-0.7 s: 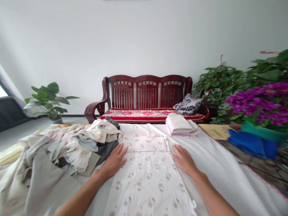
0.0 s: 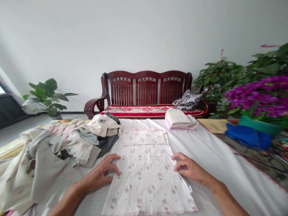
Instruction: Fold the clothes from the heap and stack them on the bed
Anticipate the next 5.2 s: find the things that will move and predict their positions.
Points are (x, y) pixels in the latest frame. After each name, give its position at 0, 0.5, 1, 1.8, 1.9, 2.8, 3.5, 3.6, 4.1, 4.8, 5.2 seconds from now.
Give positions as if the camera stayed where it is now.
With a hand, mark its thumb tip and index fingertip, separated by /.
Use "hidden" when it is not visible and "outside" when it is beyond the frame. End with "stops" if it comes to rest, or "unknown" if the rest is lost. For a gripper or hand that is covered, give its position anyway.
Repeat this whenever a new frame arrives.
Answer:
white patterned shirt: (147, 168) (148, 159) (145, 149) (146, 148) (146, 148) (145, 150) (145, 149) (144, 146) (145, 139) stops
left hand: (109, 177)/(118, 176) (117, 158)/(117, 164) (118, 157)/(122, 153) (119, 155)/(117, 157) (120, 158)/(118, 153) (117, 159)/(119, 153) (118, 158)/(118, 146) (118, 155)/(117, 143) (117, 143)/(118, 143) (124, 128)/(124, 126) (139, 132)/(140, 129)
right hand: (180, 172)/(175, 173) (176, 157)/(176, 159) (171, 152)/(173, 158) (176, 153)/(172, 148) (176, 157)/(171, 152) (176, 162)/(171, 152) (173, 158)/(170, 146) (174, 154)/(172, 143) (175, 143)/(174, 142) (163, 128)/(162, 128) (149, 133)/(148, 128)

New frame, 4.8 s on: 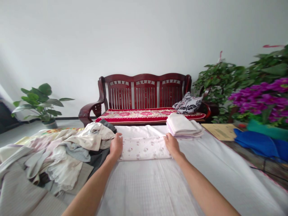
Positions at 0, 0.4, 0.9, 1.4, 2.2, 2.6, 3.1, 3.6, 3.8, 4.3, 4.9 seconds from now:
white patterned shirt: (144, 148) (144, 149) (145, 149) (141, 150) (149, 148) (159, 148) (160, 146) (157, 148) (160, 146) (187, 162) (225, 151)
left hand: (121, 138)/(122, 135) (137, 143)/(140, 138) (131, 144)/(130, 138) (123, 148)/(121, 147) (140, 135)/(139, 135) (154, 137)/(154, 137) (157, 148)/(155, 139) (153, 140)/(149, 138) (157, 141)/(155, 140) (165, 141)/(162, 132) (147, 160)/(146, 155)
right hand: (165, 136)/(164, 137) (149, 143)/(148, 137) (158, 144)/(158, 138) (146, 153)/(146, 144) (150, 143)/(147, 140) (155, 140)/(152, 140) (165, 145)/(164, 134) (167, 146)/(165, 139) (166, 146)/(166, 135) (180, 148)/(172, 135) (225, 143)/(219, 143)

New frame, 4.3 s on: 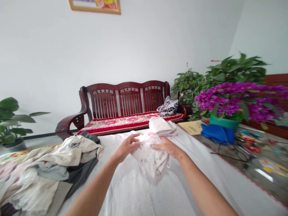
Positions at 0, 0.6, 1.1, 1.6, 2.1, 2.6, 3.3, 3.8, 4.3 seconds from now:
white patterned shirt: (152, 156) (188, 143) (187, 148) (187, 152) stops
left hand: (142, 143)/(141, 136) (129, 164)/(129, 160) (127, 169)/(132, 165) (108, 182)/(112, 172) (83, 180)/(89, 168) (104, 173)/(108, 166) outside outside (66, 165)/(69, 145)
right hand: (153, 146)/(148, 137) (190, 137)/(187, 137) unknown

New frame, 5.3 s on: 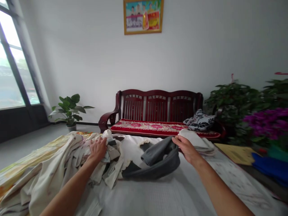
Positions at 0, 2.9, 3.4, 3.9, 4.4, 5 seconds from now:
dark gray pants with lace cuffs: (158, 161) hidden (183, 177) (181, 179) (172, 185) (173, 181)
left hand: (105, 145)/(107, 141) (122, 186)/(125, 185) (129, 149)/(128, 148) (113, 201)/(114, 196) (118, 162)/(113, 166) (117, 150)/(116, 152)

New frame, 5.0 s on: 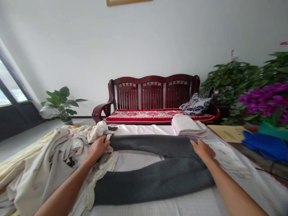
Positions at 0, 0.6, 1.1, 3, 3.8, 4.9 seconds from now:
dark gray pants with lace cuffs: (162, 165) (162, 166) (164, 166) (157, 147) (174, 147) (179, 144)
left hand: (108, 140)/(107, 143) (123, 150)/(123, 143) (97, 198)/(111, 186) (134, 120)/(133, 121) (173, 156)/(171, 145) (179, 131)/(176, 132)
right hand: (192, 139)/(196, 142) (176, 149)/(176, 143) (221, 181)/(203, 173) (158, 137)/(153, 133) (193, 142)/(192, 132) (184, 151)/(178, 147)

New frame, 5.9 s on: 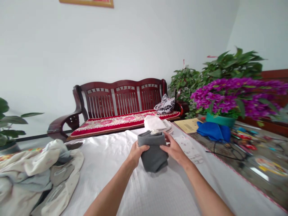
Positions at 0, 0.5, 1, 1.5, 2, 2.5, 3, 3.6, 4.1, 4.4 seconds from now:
dark gray pants with lace cuffs: (153, 151) (131, 157) (134, 156) (134, 156) (134, 156) (134, 156) (134, 145) (141, 146) (137, 150) (117, 169)
left hand: (150, 146)/(149, 139) (117, 178)/(132, 164) (103, 182)/(111, 172) (104, 180)/(112, 173) (104, 180)/(112, 172) (104, 179)/(112, 172) (104, 179)/(112, 172) (104, 179)/(112, 173) (106, 171)/(110, 166) (105, 170)/(110, 157)
right hand: (160, 145)/(161, 131) (141, 158)/(137, 149) (151, 154)/(148, 153) (154, 149)/(151, 148) (151, 145)/(147, 149) (139, 151)/(142, 151) (140, 144)/(140, 146) (147, 147)/(149, 145) (146, 147)/(144, 143) (128, 162)/(127, 155)

